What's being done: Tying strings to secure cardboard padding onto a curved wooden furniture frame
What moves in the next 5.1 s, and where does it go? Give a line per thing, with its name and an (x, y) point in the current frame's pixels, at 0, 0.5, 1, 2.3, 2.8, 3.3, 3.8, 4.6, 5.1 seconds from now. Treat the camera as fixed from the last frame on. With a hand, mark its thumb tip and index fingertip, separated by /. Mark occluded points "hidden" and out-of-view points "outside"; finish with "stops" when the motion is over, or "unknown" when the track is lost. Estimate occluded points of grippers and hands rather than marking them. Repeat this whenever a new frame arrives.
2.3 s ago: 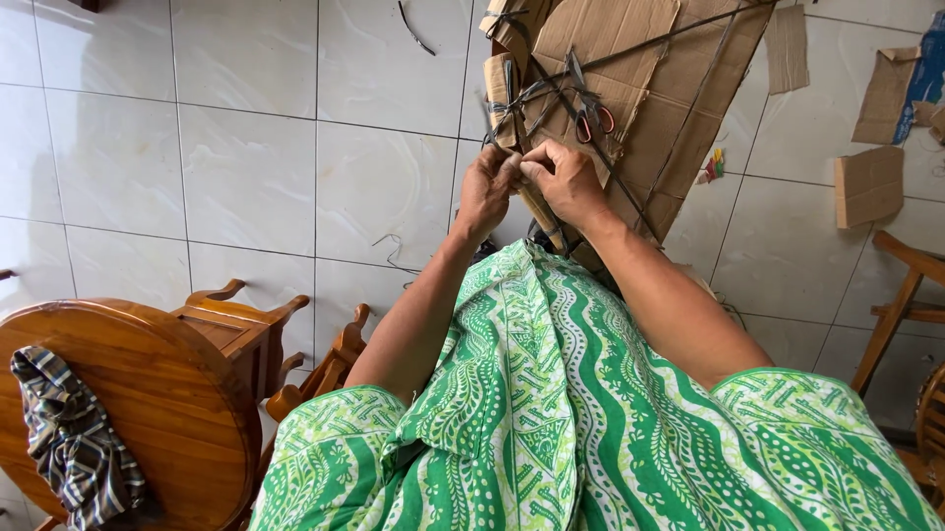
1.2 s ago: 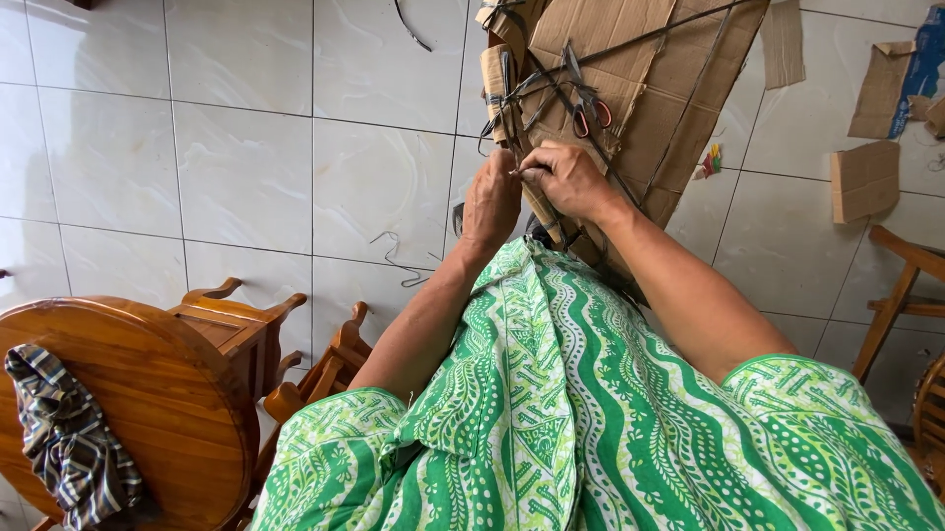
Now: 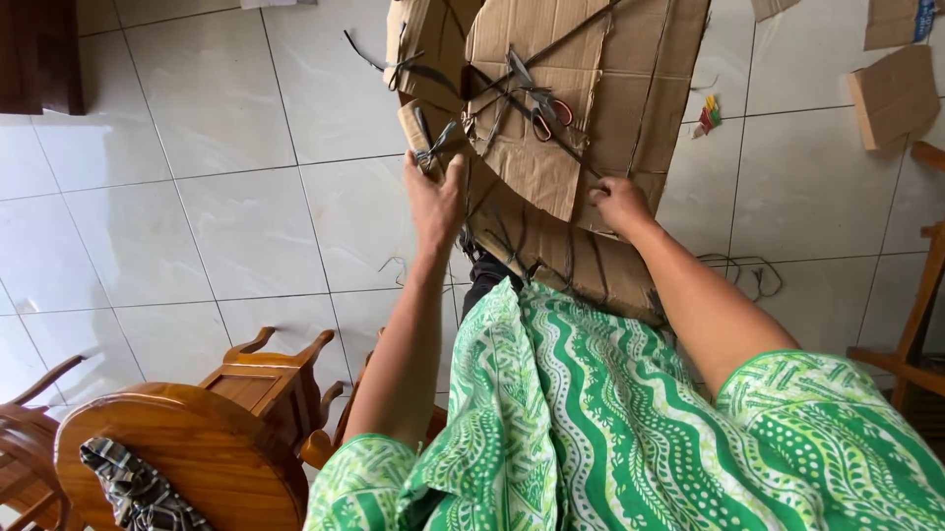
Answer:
black tying string: hidden hidden hidden (475, 337) (497, 352) (574, 306) (677, 279) (613, 465) (764, 361)
left hand: (459, 159)/(407, 152) (451, 150)/(409, 144) (455, 147)/(411, 136) (296, 328)/(316, 333) (467, 335)/(494, 325) (512, 315)/(511, 326) (552, 340)/(551, 338) (597, 469)/(594, 467) (708, 414)/(697, 413)
right hand: (590, 194)/(590, 189) (535, 119)/(533, 114) (527, 107)/(531, 104) (759, 347)/(746, 334) (527, 365)/(508, 351) (649, 275)/(637, 292) (788, 225)/(795, 200) (646, 466)/(640, 471) (824, 327)/(810, 322)

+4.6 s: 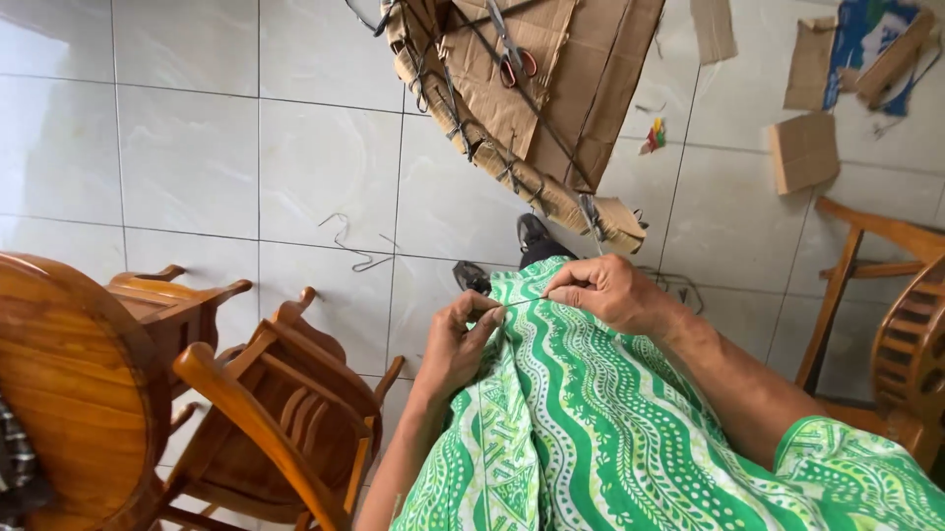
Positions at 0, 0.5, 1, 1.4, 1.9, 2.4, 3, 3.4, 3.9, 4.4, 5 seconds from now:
black tying string: (523, 301) (677, 211) (829, 123) (573, 180) (593, 189) (556, 215) (601, 153) (588, 185) (581, 190) (582, 190) (566, 195)
left hand: (506, 310)/(503, 312) (620, 246)/(611, 253) (525, 276)/(526, 298) (518, 309)/(526, 317) (546, 221)/(523, 211) (530, 239)/(541, 247) (557, 202)/(565, 198) (591, 189)/(588, 176) (580, 195)/(584, 192) (569, 197)/(571, 200) (568, 193)/(575, 207)
right hand: (555, 294)/(548, 301) (730, 192)/(719, 191) (850, 12)/(840, 23) (586, 173)/(581, 172) (619, 173)/(618, 173) (597, 183)/(601, 184) (638, 132)/(641, 141) (596, 179)/(606, 186) (587, 165)/(561, 167) (597, 176)/(607, 188) (580, 201)/(563, 176)

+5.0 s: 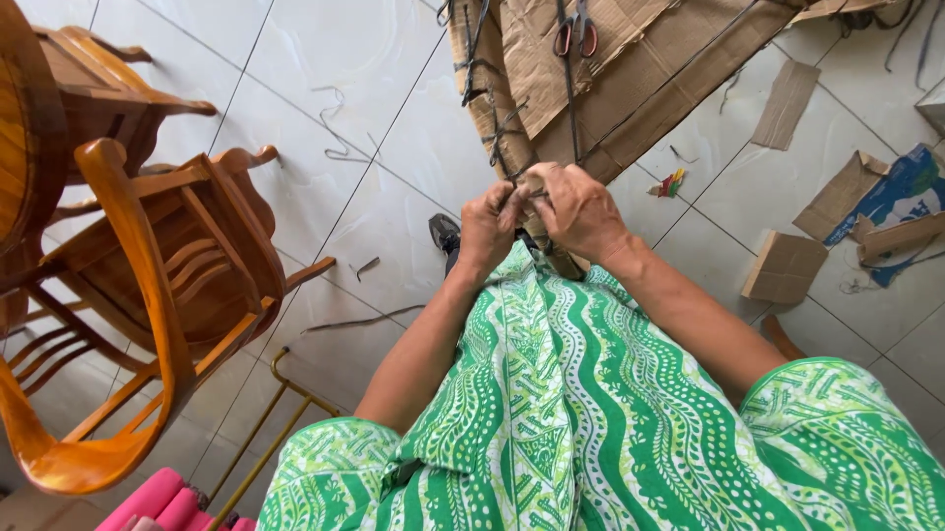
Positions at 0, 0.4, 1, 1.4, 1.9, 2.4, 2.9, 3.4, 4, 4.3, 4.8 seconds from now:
black tying string: (523, 189) (517, 199) (527, 214) (524, 205) (546, 191) (546, 191) (536, 191) (537, 190) (530, 190) (529, 189) (530, 200)
left hand: (525, 188)/(525, 206) (517, 177)/(512, 202) (539, 225)/(520, 215) (528, 216)/(521, 224) (521, 211)/(510, 225) (544, 201)/(548, 194) (538, 198)/(542, 190) (533, 181)/(535, 193) (533, 207)/(517, 163) (527, 209)/(515, 166) (522, 203)/(527, 194)
right hand: (533, 202)/(529, 168) (528, 209)/(520, 201) (535, 212)/(532, 215) (530, 204)/(529, 208) (585, 184)/(587, 190) (558, 168)/(553, 177) (546, 189)/(541, 189) (539, 198)/(541, 195) (536, 193)/(531, 189) (533, 196)/(530, 193) (538, 202)/(535, 206)

